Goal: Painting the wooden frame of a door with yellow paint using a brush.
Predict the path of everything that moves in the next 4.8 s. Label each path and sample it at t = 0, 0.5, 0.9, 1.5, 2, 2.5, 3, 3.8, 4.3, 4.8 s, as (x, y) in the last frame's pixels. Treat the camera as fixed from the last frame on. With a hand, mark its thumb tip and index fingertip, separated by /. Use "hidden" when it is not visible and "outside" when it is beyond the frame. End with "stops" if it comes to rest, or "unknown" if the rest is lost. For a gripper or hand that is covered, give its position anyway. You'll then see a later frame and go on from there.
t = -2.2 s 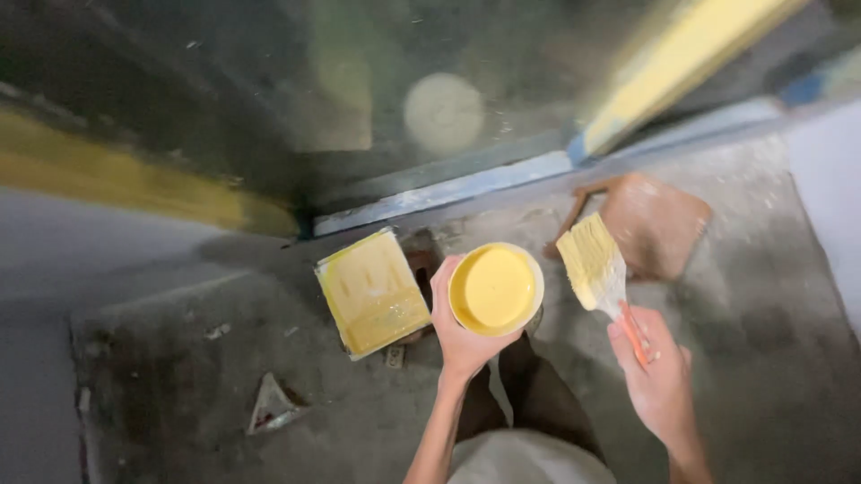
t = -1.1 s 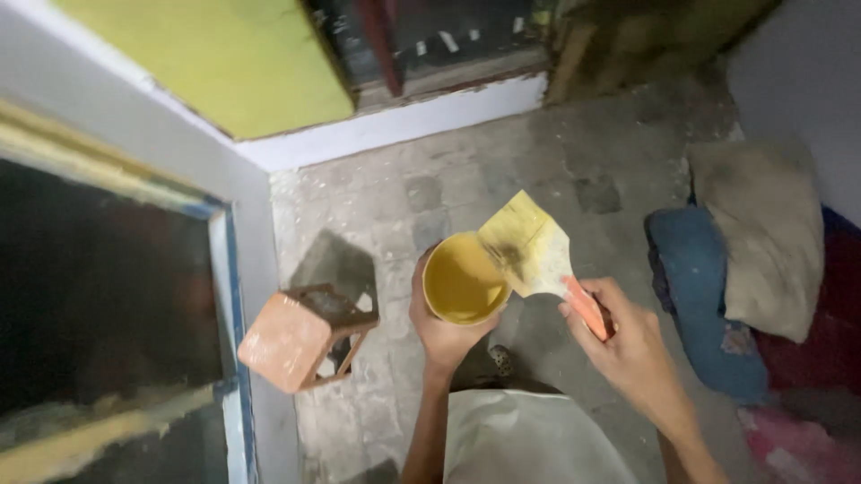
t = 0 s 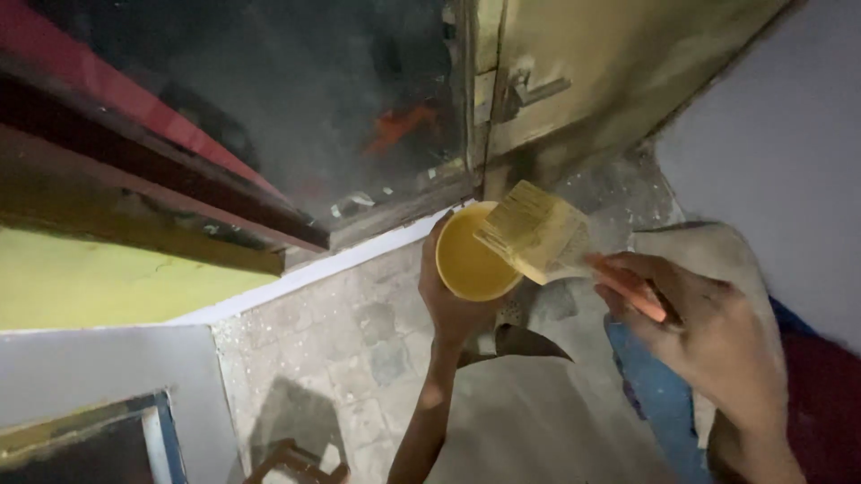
round tub of yellow paint: (476, 254) (477, 195) (480, 186) (476, 183) (472, 181) (446, 182) (417, 188) (405, 178) (418, 169) (398, 183)
wide paintbrush with orange handle: (565, 247) (533, 188) (513, 184) (505, 181) (500, 183) (506, 185) (532, 159) (540, 108) outside outside
left hand: (525, 263)/(467, 214) (524, 216)/(455, 163) (521, 206)/(454, 152) (508, 219)/(446, 157) (503, 211)/(443, 151) (486, 204)/(423, 154) (453, 200)/(402, 162) (444, 195)/(384, 150) (455, 192)/(391, 141) (441, 195)/(376, 148)
right hand: (612, 293)/(616, 255) (577, 223)/(567, 191) (561, 210)/(540, 181) (554, 208)/(534, 180) (545, 214)/(523, 185) (547, 220)/(552, 187) (549, 199)/(551, 195) (549, 164)/(561, 141) outside (545, 25)/outside

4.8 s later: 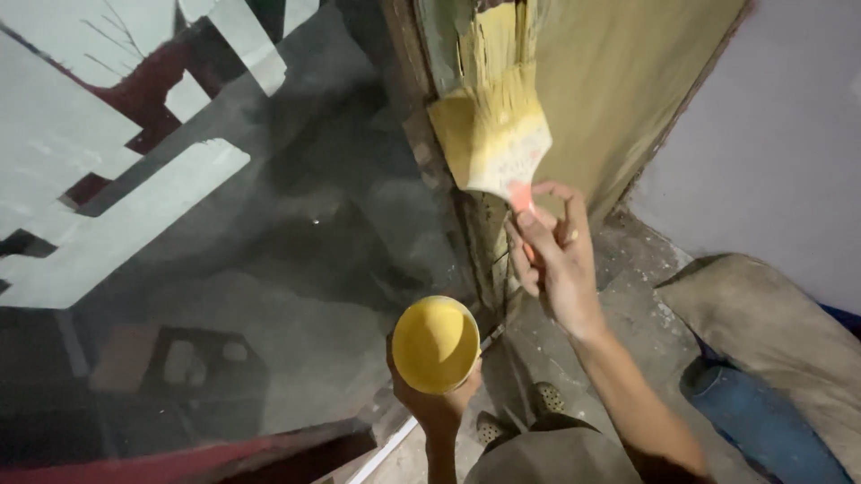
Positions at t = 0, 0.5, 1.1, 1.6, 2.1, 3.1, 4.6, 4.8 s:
round tub of yellow paint: (436, 344) (425, 351) (437, 361) (441, 364) (443, 386) (446, 419) (438, 404) (433, 405)
wide paintbrush with orange handle: (510, 156) (497, 261) (512, 302) (507, 288) (520, 324) (518, 311) (513, 301) (507, 304)
left hand: (477, 347)/(411, 318) (456, 354)/(398, 329) (478, 367)/(408, 335) (482, 374)/(409, 341) unknown
right hand: (526, 213)/(529, 191) (512, 292)/(505, 289) (521, 323)/(516, 330) (518, 311)/(518, 325) (522, 330)/(525, 351) (521, 323)/(518, 327) (522, 318)/(519, 334) (517, 322)/(515, 338)

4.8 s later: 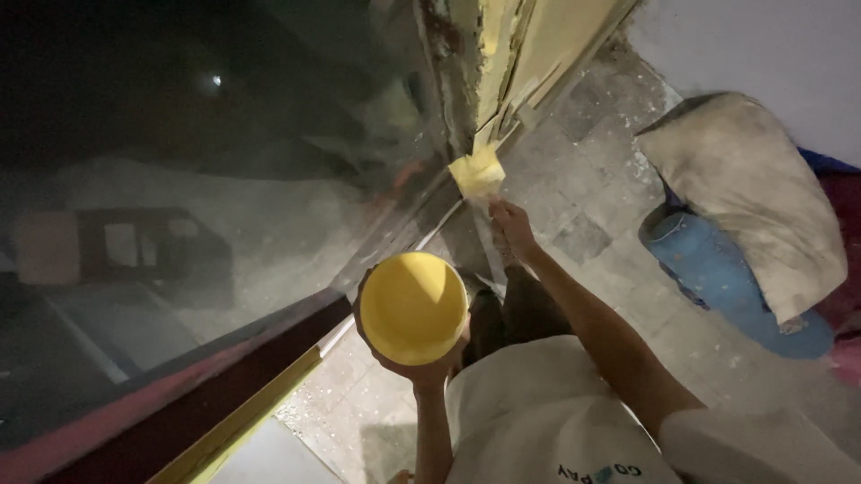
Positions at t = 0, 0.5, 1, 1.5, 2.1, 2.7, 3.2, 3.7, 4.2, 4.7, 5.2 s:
round tub of yellow paint: (413, 308) (437, 315) (462, 326) (430, 319) (433, 297) (424, 296) (421, 351) (426, 339) (429, 317) (435, 315) (428, 311)
wide paintbrush with orange handle: (482, 181) (490, 198) (494, 204) (487, 195) (500, 171) (524, 49) (482, 77) (490, 183) (518, 60) hidden (496, 89)
left hand: (381, 378)/(314, 358) (509, 328)/(420, 305) (506, 317)/(415, 304) (498, 326)/(403, 308) (444, 333)/(383, 320) (489, 346)/(394, 327) (475, 338)/(370, 327) (476, 328)/(382, 319) (483, 318)/(382, 303) (489, 313)/(409, 304) (479, 311)/(400, 302)
right hand: (494, 200)/(493, 217) (495, 204)/(500, 226) (497, 207)/(506, 215) (498, 207)/(505, 224) (517, 198)/(521, 219) (558, 113)/(545, 156) (533, 165)/(519, 204) (524, 227)/(511, 238) (569, 134)/(534, 159) outside (541, 163)/(517, 179)

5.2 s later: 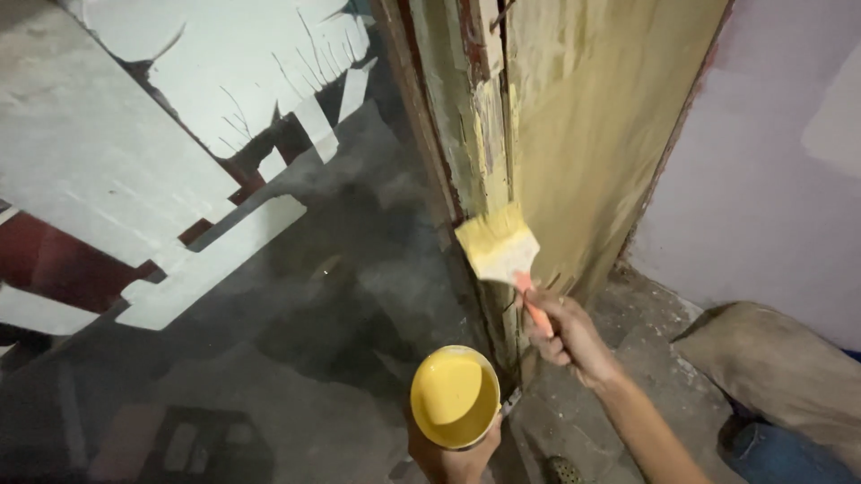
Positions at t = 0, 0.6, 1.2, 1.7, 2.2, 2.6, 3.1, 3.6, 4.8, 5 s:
round tub of yellow paint: (455, 397) (461, 403) (466, 409) (475, 398) (459, 398) (463, 393) (465, 391) (469, 384) (474, 393) (472, 394)
wide paintbrush with orange handle: (506, 257) (522, 339) (526, 256) (537, 218) (503, 271) (506, 338) (519, 311) (525, 222) (517, 315) (520, 328)
left hand: (493, 409)/(436, 381) (503, 424)/(436, 387) (506, 421)/(437, 386) (517, 412)/(456, 378) (513, 416)/(448, 386) (502, 407)/(444, 376) (506, 408)/(444, 375) (512, 401)/(448, 366) (511, 417)/(453, 377) (510, 420)/(454, 378)
right hand: (531, 297)/(520, 310) (538, 358)/(529, 368) (548, 293)/(539, 316) (556, 266)/(537, 284) (526, 312)/(514, 329) (521, 368)/(513, 378) (536, 339)/(528, 348) (550, 264)/(541, 285) (531, 341)/(524, 353) (536, 355)/(528, 366)

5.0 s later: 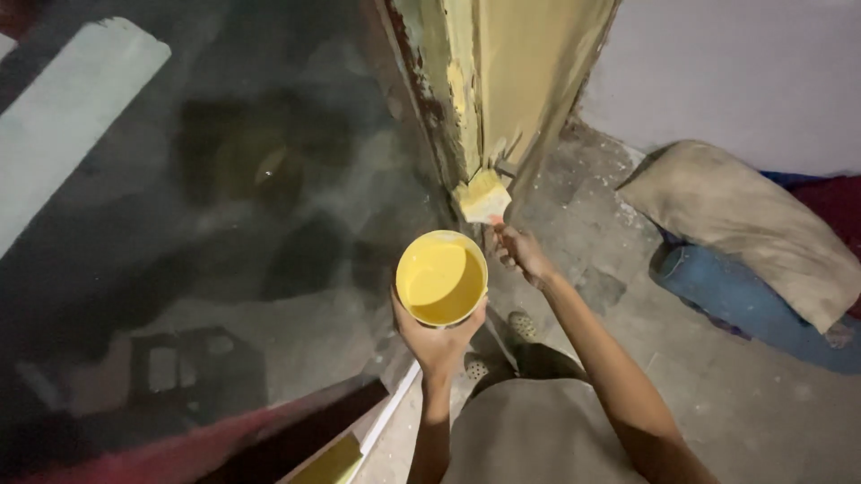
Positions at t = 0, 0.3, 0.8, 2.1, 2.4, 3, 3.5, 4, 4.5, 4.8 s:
round tub of yellow paint: (441, 278) (441, 288) (443, 294) (446, 291) (447, 295) (450, 294) (459, 289) (469, 289) stops
wide paintbrush with orange handle: (486, 204) (490, 219) (505, 165) (490, 209) (492, 232) (526, 186) (508, 278) (510, 291) (503, 294) (511, 292)
left hand: (483, 298)/(420, 265) (481, 300)/(415, 266) (489, 304)/(420, 268) (488, 310)/(422, 273) (488, 316)/(423, 274) (492, 309)/(416, 268) (496, 311)/(425, 263) (504, 317)/(431, 269) stops
right hand: (503, 230)/(495, 241) (504, 242)/(499, 251) (521, 205)/(513, 225) (502, 242)/(493, 253) (506, 255)/(495, 260) (545, 230)/(536, 245) (566, 293)/(557, 267) (617, 314)/(609, 298) (598, 312)/(613, 307) (598, 311)/(556, 270)

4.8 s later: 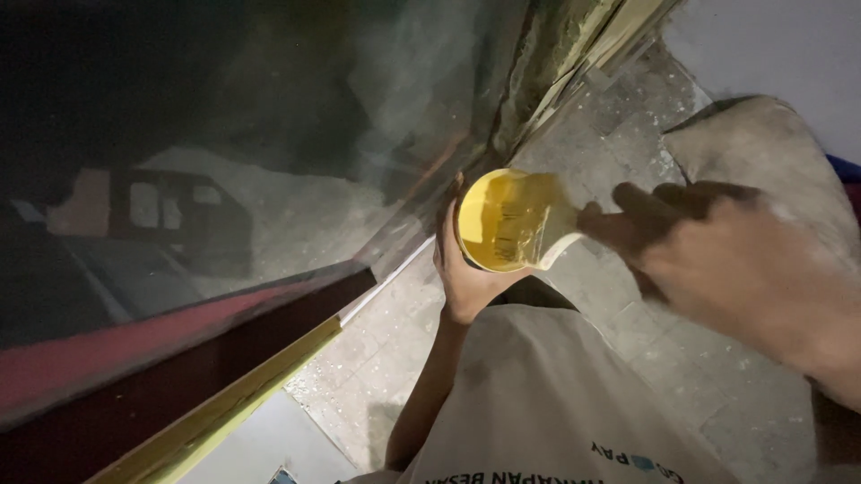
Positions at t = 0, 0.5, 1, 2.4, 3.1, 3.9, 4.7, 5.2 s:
round tub of yellow paint: (502, 222) (502, 218) (500, 223) (484, 281) (485, 287) (502, 316) (474, 298) (477, 290)
wide paintbrush with orange handle: (552, 223) (592, 228) (590, 228) (510, 175) (530, 139) (685, 51) (517, 148) (504, 173)
left hand: (540, 256)/(462, 189) (537, 251)/(461, 187) (535, 253)/(463, 191) (515, 307)/(438, 252) (527, 321)/(438, 245) (539, 337)/(452, 280) (526, 328)/(421, 257) (520, 311)/(427, 252)
right hand: (657, 264)/(615, 205) (677, 270)/(657, 219) (669, 270)/(657, 232) (489, 187)/(491, 190) (510, 166)/(510, 162) (608, 142)/(600, 150) (500, 178)/(494, 181) (492, 191)/(489, 194)

